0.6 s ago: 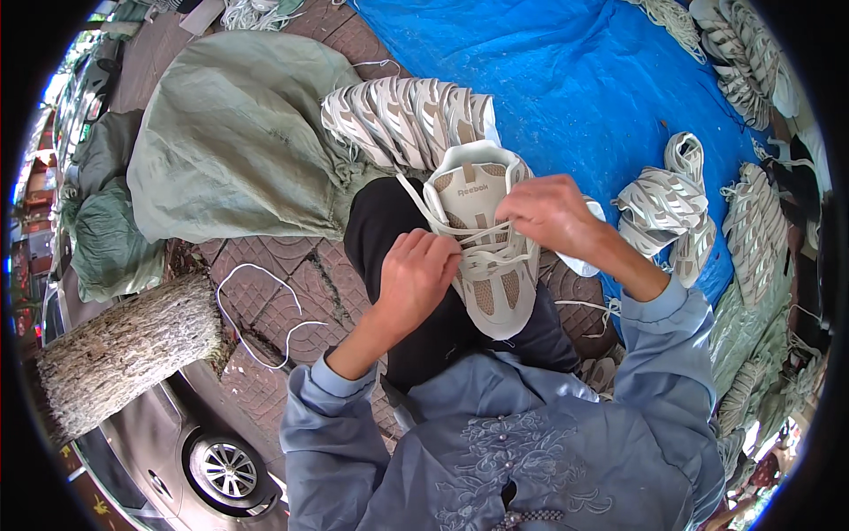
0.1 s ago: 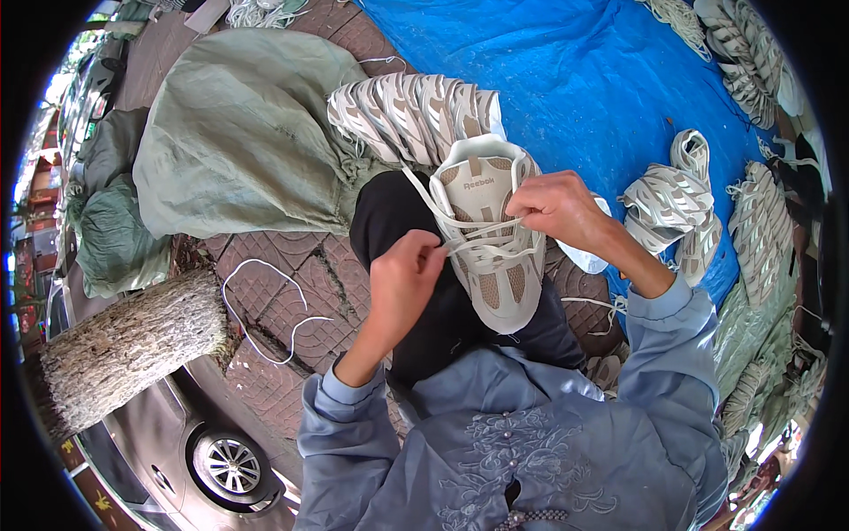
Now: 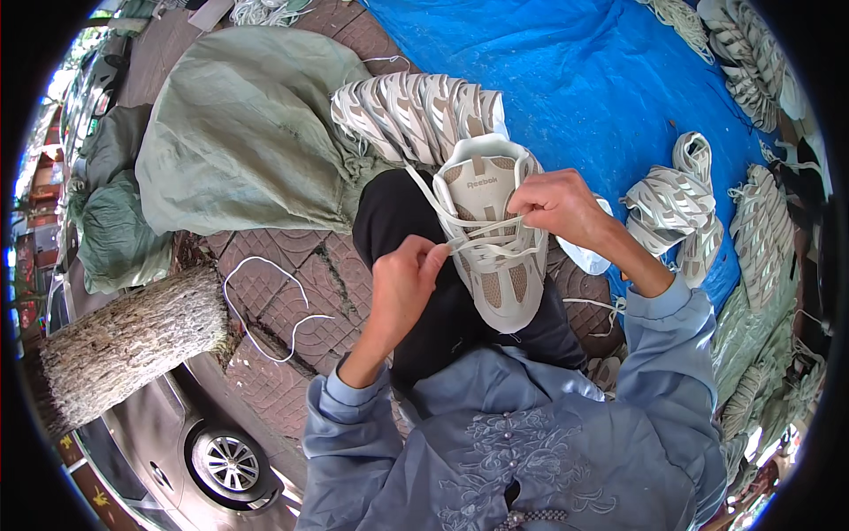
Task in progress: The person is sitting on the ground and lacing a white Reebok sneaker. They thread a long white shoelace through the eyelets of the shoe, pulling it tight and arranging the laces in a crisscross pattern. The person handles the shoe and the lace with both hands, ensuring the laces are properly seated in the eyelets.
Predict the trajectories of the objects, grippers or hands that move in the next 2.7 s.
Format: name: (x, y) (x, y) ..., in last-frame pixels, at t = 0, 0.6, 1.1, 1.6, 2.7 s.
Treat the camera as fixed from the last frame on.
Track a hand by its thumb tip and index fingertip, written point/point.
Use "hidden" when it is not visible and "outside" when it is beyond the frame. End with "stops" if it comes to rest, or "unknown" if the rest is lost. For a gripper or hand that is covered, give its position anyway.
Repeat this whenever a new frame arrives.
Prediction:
white flat shoelace: (483, 232) (485, 236) (488, 231) (489, 233) (469, 217)
left hand: (442, 250)/(434, 254) (439, 246)/(451, 249) (439, 240)/(442, 229) (458, 223)/(458, 219) (356, 199)/(360, 182)
right hand: (529, 210)/(519, 211) (529, 224)/(518, 213) (578, 158)/(574, 150) (528, 254)/(522, 244) (517, 225)/(510, 216)

